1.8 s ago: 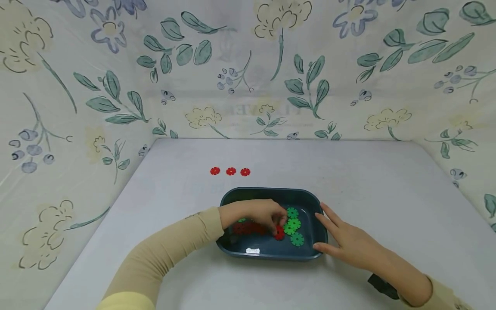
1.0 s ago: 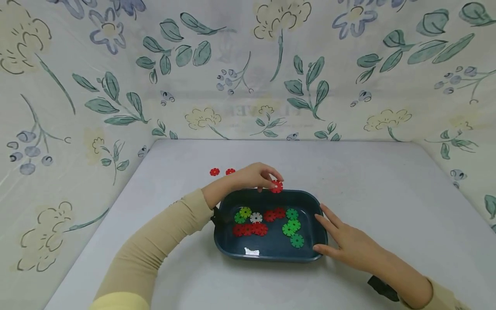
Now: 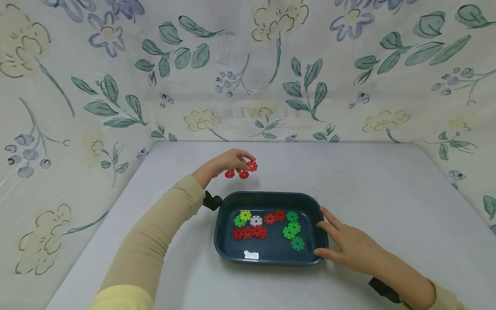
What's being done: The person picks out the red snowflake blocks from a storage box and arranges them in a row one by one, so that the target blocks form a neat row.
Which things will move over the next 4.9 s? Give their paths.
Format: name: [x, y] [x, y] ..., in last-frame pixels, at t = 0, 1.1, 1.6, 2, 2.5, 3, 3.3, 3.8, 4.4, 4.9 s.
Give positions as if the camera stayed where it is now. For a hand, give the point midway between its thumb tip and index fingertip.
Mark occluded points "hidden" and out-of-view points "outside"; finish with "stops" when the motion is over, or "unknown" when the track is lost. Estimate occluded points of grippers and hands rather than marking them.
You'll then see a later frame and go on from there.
red snowflake block: [252, 165] [256, 177] stops
left hand: [248, 164] [247, 175] [246, 183] [247, 182] [244, 170] [230, 193] [224, 208] [223, 215] stops
right hand: [310, 239] [311, 238] [311, 238] [311, 238] [311, 238] [310, 239] [310, 239] [312, 229] [258, 222] [233, 239]

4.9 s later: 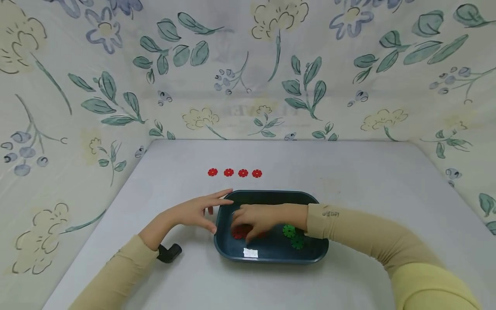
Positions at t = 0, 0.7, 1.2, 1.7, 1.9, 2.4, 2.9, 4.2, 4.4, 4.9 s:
red snowflake block: [237, 232] [237, 232] [241, 232] [242, 230] [244, 224] [261, 177] [273, 165] [272, 173] stops
right hand: [232, 238] [231, 235] [235, 236] [235, 232] [238, 228] [255, 182] [266, 170] [265, 177] [265, 176] [270, 156]

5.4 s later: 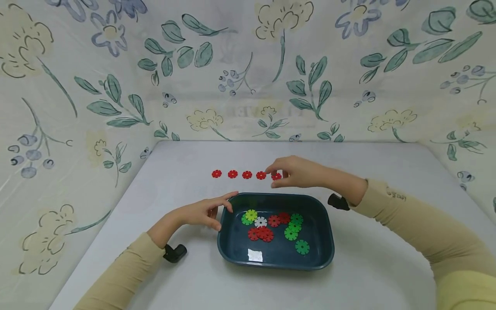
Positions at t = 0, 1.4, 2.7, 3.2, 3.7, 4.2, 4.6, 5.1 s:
red snowflake block: [263, 232] [263, 232] [263, 232] [258, 236] [259, 236] [256, 235] [255, 233] [252, 219]
right hand: [263, 182] [244, 235] [255, 235] [253, 238] [253, 237] [252, 237] [250, 236] [245, 223]

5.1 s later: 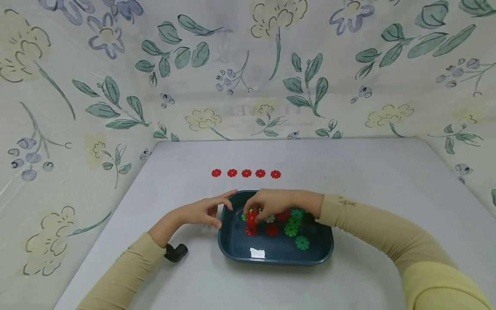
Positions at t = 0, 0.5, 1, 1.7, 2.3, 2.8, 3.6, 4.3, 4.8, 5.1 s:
red snowflake block: [252, 216] [259, 185] [284, 163] [290, 169] [290, 174] stops
right hand: [245, 220] [253, 188] [279, 165] [284, 168] [286, 175] [288, 176] [290, 171] [281, 166] [253, 205] [245, 221]

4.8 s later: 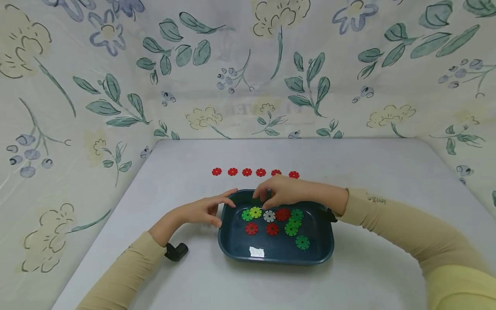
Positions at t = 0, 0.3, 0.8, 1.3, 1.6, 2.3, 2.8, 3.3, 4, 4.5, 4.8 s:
red snowflake block: [251, 228] [251, 228] [251, 228] [252, 229] [253, 230] [252, 228] [255, 214] [267, 196] [296, 166] [303, 167] [303, 170]
right hand: [254, 204] [245, 219] [244, 234] [245, 233] [246, 234] [244, 229] [248, 216] [261, 198] [290, 168] [298, 166] [297, 170]

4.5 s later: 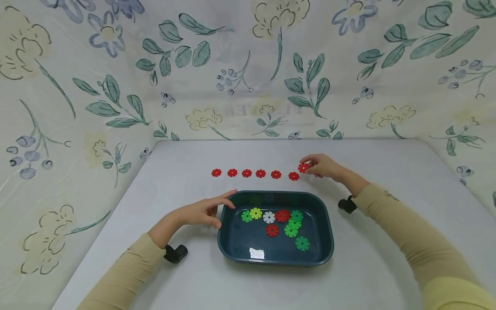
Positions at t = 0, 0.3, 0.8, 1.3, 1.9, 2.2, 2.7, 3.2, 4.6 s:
red snowflake block: [303, 168] [303, 171] [307, 175] [311, 176] stops
right hand: [297, 167] [297, 171] [301, 175] [306, 177] [309, 177] [309, 177] [309, 165] [284, 174] [266, 232]

